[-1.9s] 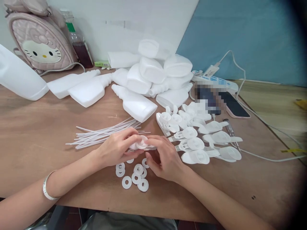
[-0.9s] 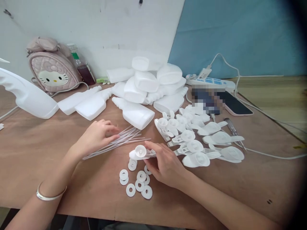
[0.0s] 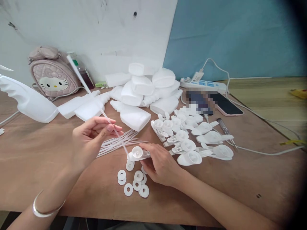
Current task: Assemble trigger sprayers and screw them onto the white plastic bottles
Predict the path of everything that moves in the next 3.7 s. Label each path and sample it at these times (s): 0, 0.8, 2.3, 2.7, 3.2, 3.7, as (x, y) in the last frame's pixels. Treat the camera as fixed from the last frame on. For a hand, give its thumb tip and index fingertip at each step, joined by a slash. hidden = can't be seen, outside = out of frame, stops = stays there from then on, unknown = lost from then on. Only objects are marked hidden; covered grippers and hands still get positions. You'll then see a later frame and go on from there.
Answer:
thin white dip tube: (102, 111) (90, 132) (97, 130) (92, 132) (92, 171) (108, 132)
left hand: (113, 128)/(115, 124) (115, 139)/(117, 137) (135, 151)/(137, 150) (138, 151)/(140, 153) (140, 154)/(145, 156) (132, 155)/(135, 149)
right hand: (146, 160)/(139, 147) (147, 161)/(139, 147) (146, 161)/(139, 149) (141, 160)/(137, 148) (141, 158)/(136, 149) (143, 158)/(145, 143)

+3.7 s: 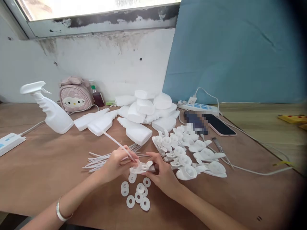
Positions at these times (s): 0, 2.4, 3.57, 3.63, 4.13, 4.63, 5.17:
white trigger sprayer head: (142, 167) (175, 143) (172, 145) (172, 148) (171, 162) (172, 150) (173, 151)
white plastic bottle: (102, 123) hidden (124, 146) (124, 146) (123, 138) (123, 142) (129, 137)
right hand: (144, 170)/(147, 155) (179, 143)/(182, 135) (166, 150)/(168, 135) (166, 154)/(168, 139) (162, 163)/(165, 153) (163, 151)/(166, 148) (161, 154)/(167, 149)

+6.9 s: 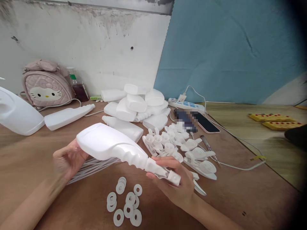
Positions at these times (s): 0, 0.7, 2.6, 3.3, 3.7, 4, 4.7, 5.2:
white trigger sprayer head: (165, 173) (164, 164) outside outside outside outside (7, 72) (2, 70)
white plastic bottle: (110, 144) (106, 146) (3, 139) (24, 131) (28, 130) (37, 127) (44, 112) (37, 113)
white plastic bottle: (66, 117) (66, 117) (66, 117) (60, 118) (72, 121) (69, 127) (111, 133) (101, 164)
left hand: (80, 144)/(85, 135) (87, 142)/(88, 129) outside outside outside (26, 115)/(9, 110) (43, 125)/(21, 111) (88, 174)/(98, 147)
right hand: (151, 172)/(158, 164) (149, 169)/(157, 162) (132, 192)/(131, 190) (81, 115)/(80, 109) (89, 117)/(87, 112) (91, 110)/(85, 108) (145, 121)/(135, 117) (131, 170)/(120, 157)

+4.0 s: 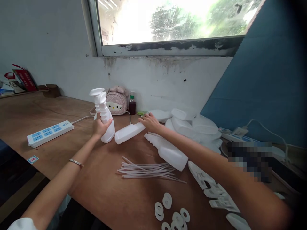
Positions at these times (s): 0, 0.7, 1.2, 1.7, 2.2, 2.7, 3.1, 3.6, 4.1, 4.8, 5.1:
white trigger sprayer head: (101, 98) (109, 94) (110, 93) (110, 93) (110, 93) (110, 93) (110, 93) hidden hidden hidden hidden
white plastic bottle: (107, 127) (112, 117) (108, 117) stops
white plastic bottle: (129, 133) (170, 149) (160, 171) (126, 145) (123, 141) stops
white trigger sprayer head: hidden hidden hidden hidden (242, 204) (195, 189) (187, 194) (184, 194) stops
white ring gasket: hidden hidden hidden (172, 197) (172, 197) (171, 197) (192, 194) (189, 194) (186, 192) stops
left hand: (112, 119)/(104, 115) (114, 127)/(107, 116) (156, 175)/(166, 157) (134, 151)/(141, 144) (150, 165)/(159, 157) (168, 199)/(168, 196) (183, 195)/(188, 192) (182, 197)/(189, 194) (180, 197)/(187, 193) (177, 197)/(184, 195) (175, 193)/(185, 194)
right hand: (145, 124)/(141, 121) (205, 148)/(193, 141) (185, 190)/(175, 172) (235, 200)/(231, 190) (243, 202)/(252, 192) (194, 196)/(204, 189) (187, 201)/(191, 188) (184, 204)/(187, 185) (188, 200)/(187, 186) (191, 202)/(187, 194) (190, 201)/(183, 191)

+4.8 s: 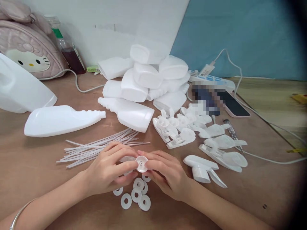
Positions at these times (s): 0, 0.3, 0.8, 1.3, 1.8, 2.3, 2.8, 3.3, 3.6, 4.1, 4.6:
thin white dip tube: hidden hidden hidden hidden hidden hidden (108, 142) (92, 134) (80, 131) (79, 131) (77, 137)
left hand: (134, 170)/(140, 167) (131, 166)/(141, 166) (133, 166)/(139, 165) (133, 170)/(141, 162) (132, 169)/(137, 159) (100, 148)/(99, 147) (99, 147)/(97, 153) (91, 134)/(91, 133) (93, 137)/(96, 136) (95, 140)/(96, 139) (91, 146)/(94, 143)
right hand: (149, 170)/(142, 167) (148, 168)/(139, 163) (147, 168)/(140, 164) (143, 171)/(143, 155) (142, 169)/(140, 157) (145, 169)/(141, 157) (144, 168)/(140, 157) stops

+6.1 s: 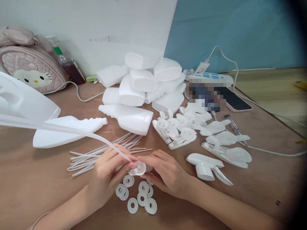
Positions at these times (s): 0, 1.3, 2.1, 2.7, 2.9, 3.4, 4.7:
white plastic bottle: (66, 132) (66, 132) (52, 136) (33, 137) (30, 137) (38, 136) (93, 155)
white trigger sprayer head: (139, 169) (144, 170) (193, 160) (179, 163) (178, 164) (181, 149) (159, 175)
thin white dip tube: (89, 134) (206, 150) (133, 114) (125, 138) (122, 140) (128, 133) hidden
left hand: (131, 162)/(137, 163) (140, 166)/(137, 172) (99, 128)/(96, 117) (82, 122)/(73, 113) (79, 121)/(70, 112) (94, 133)/(94, 121) (135, 174)/(136, 155)
right hand: (143, 174)/(139, 160) (144, 176)/(138, 165) (192, 156)/(187, 145) (173, 158)/(173, 151) (171, 161)/(170, 152) (178, 151)/(178, 141) (152, 176)/(155, 168)

